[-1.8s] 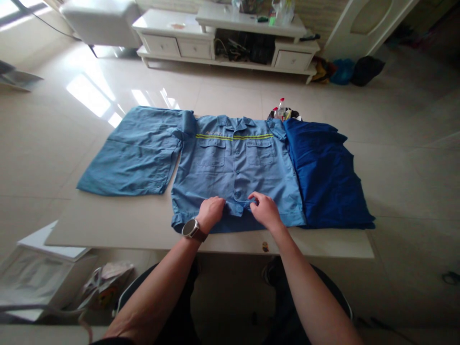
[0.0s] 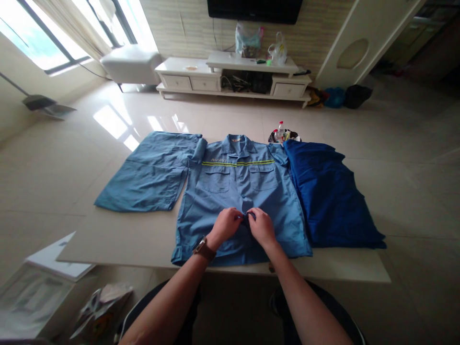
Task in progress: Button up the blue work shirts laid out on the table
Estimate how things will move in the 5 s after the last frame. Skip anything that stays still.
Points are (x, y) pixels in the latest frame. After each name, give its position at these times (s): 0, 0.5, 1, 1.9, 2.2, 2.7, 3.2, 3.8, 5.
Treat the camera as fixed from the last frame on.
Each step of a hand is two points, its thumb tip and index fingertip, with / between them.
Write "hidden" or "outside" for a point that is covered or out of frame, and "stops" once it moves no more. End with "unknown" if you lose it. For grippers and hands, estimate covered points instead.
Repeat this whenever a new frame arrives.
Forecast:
light blue work shirt with yellow chest stripe: (241, 196) (240, 196) (241, 195) (241, 195) (241, 201) (239, 203) (239, 204) (238, 207) (240, 211)
left hand: (240, 218)/(245, 219) (237, 217)/(241, 215) (239, 218)/(242, 216) (238, 219)/(243, 218) (239, 230)/(245, 228) (236, 225)/(239, 224) (237, 225)/(238, 223) (237, 220)/(235, 220) (237, 216)/(242, 216)
right hand: (250, 214)/(246, 214) (250, 215)/(246, 216) (246, 217)/(244, 218) (247, 217)/(244, 219) (251, 216)/(250, 219) (247, 230)/(249, 232) (255, 229)/(244, 222) (242, 226)/(242, 220) (248, 214)/(244, 213)

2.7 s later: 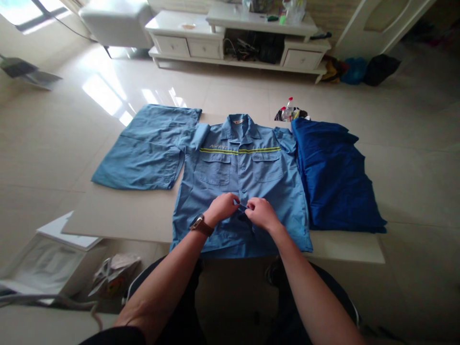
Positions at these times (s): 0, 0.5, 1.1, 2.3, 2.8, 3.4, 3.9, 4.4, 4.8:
light blue work shirt with yellow chest stripe: (241, 185) (241, 185) (239, 188) (241, 193) (242, 201) (238, 209) (238, 210) (240, 212) (240, 214)
left hand: (237, 207)/(239, 206) (238, 206)/(239, 204) (238, 202)/(236, 201) (239, 198)/(243, 198) (239, 212)/(242, 212) (230, 212)/(233, 211) (231, 209)/(228, 209) (236, 203)/(238, 202) (237, 203)/(241, 203)
right hand: (248, 211)/(250, 214) (256, 210)/(245, 204) (243, 208)/(243, 202) (250, 196)/(245, 194) (251, 207)/(250, 208) (244, 217)/(237, 207) (246, 210)/(242, 211) (251, 206)/(245, 199) (248, 201)/(244, 200)

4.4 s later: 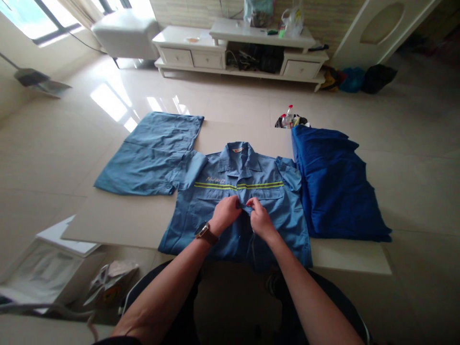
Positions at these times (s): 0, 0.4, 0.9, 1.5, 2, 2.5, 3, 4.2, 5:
light blue work shirt with yellow chest stripe: (241, 218) (241, 221) (241, 231) (240, 238) (241, 241) (239, 245) (240, 245) (235, 178) (235, 178)
left hand: (237, 209)/(239, 208) (238, 209)/(242, 210) (238, 220)/(237, 218) (236, 206)/(238, 203) (240, 207)/(244, 207) (231, 208)/(233, 201) (192, 189)/(183, 174) (205, 166)/(199, 151) outside
right hand: (252, 212)/(246, 205) (249, 207)/(245, 206) (251, 214)/(253, 216) (246, 209)/(246, 204) (252, 202)/(251, 202) (252, 201)/(251, 208) (285, 193)/(289, 184) (297, 170)/(305, 156) outside

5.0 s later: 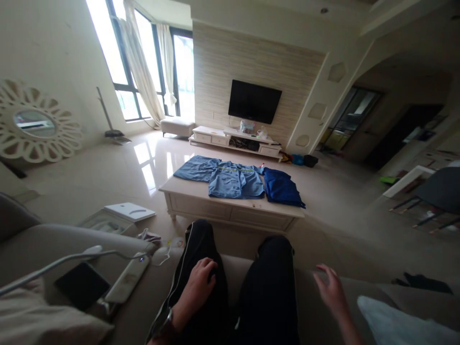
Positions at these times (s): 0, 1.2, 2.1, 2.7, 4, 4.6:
left hand: (211, 277)/(218, 268) (208, 305)/(216, 285) stops
right hand: (320, 275)/(320, 270) (274, 308)/(272, 290) stops

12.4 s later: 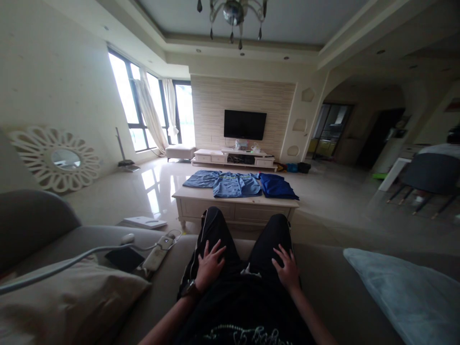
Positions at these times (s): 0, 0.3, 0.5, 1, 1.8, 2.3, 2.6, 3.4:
right hand: (274, 258)/(273, 249) (274, 258)/(273, 249) (274, 258)/(273, 249) (274, 258)/(273, 249) (273, 231)/(272, 231) (271, 201)/(270, 201) (266, 192)/(268, 189) (263, 192)/(263, 191)

